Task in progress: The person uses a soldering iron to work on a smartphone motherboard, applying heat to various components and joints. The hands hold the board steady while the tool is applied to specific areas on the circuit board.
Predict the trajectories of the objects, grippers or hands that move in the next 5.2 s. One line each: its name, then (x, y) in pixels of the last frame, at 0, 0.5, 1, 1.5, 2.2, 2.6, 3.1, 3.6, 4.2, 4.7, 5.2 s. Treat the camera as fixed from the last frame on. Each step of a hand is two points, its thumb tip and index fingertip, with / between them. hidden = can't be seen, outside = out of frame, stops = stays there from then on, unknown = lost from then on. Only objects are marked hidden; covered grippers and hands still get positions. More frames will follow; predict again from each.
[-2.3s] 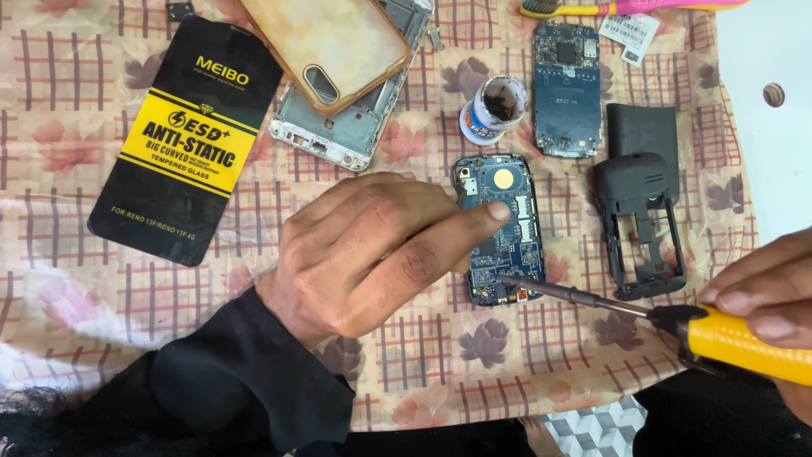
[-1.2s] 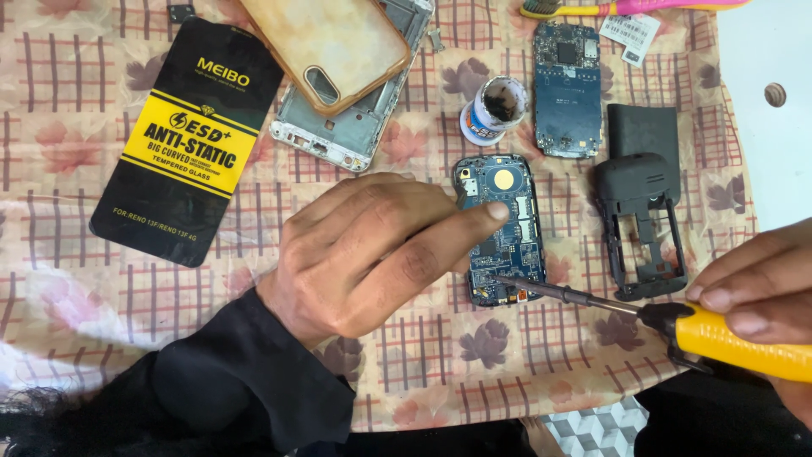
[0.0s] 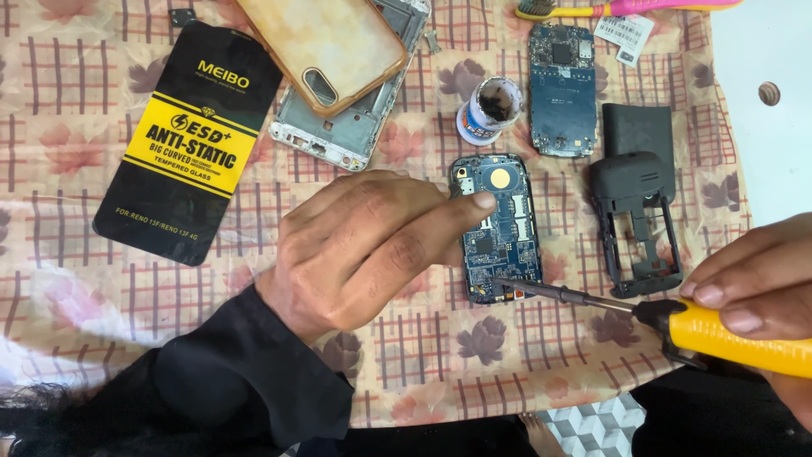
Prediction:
yellow-handled soldering iron: (685, 325) (678, 325) (627, 293) (673, 298) (648, 294) (645, 294) (646, 297) (651, 294) (662, 302) stops
left hand: (467, 248)/(482, 194) (468, 249)/(482, 200) (465, 235)/(479, 189) (463, 228)/(473, 185) (451, 230)/(461, 191) (457, 241)/(472, 200) (462, 237)/(476, 198) (461, 237)/(483, 195) (465, 243)/(488, 200) stops
right hand: outside/(729, 305) (798, 405)/(736, 308) (702, 377)/(737, 318) (747, 407)/(766, 329) (797, 385)/(775, 300) (792, 398)/(769, 309) (786, 396)/(770, 310) (783, 388)/(774, 313) (726, 361)/(764, 323) (682, 346)/(763, 319) (721, 368)/(765, 322)

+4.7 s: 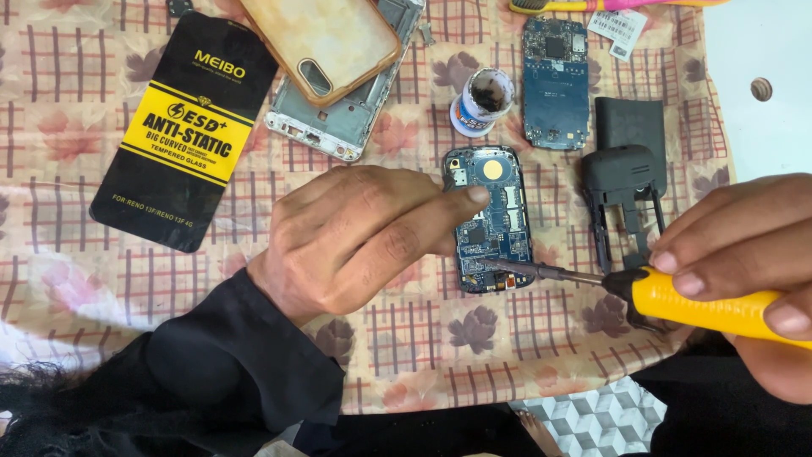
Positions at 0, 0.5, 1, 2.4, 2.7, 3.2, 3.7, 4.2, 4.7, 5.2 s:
yellow-handled soldering iron: (650, 292) (652, 295) (649, 311) (653, 315) (652, 315) (646, 313) (652, 313) (650, 310) (650, 310) (657, 305)
right hand: (674, 339)/(751, 310) (712, 361)/(752, 312) (750, 414)/(758, 343) (742, 415)/(751, 351) (735, 406)/(755, 350) (748, 410)/(763, 344) (731, 390)/(761, 345) (721, 401)/(748, 348) (732, 400)/(750, 342) (732, 403)/(757, 332)

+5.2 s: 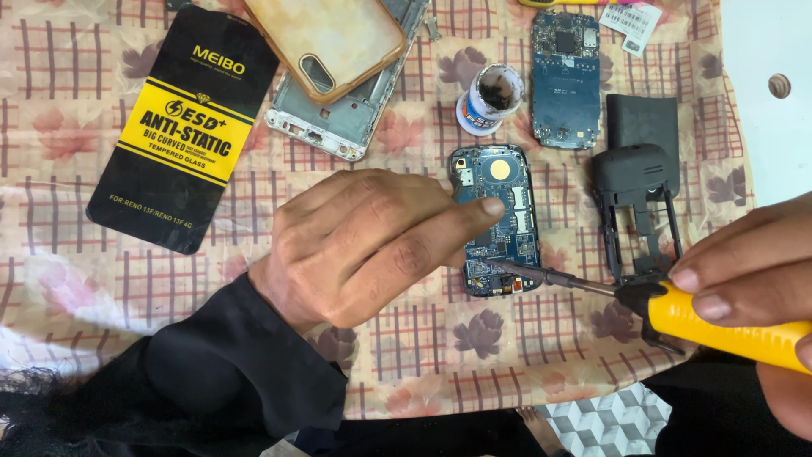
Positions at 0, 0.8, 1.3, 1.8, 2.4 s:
yellow-handled soldering iron: (666, 307) (664, 314) (665, 326) (658, 320) (660, 316)
right hand: (742, 408)/(771, 338) (745, 385)/(749, 345) (720, 366)/(759, 337) (753, 392)/(764, 349) (707, 369)/(749, 339)

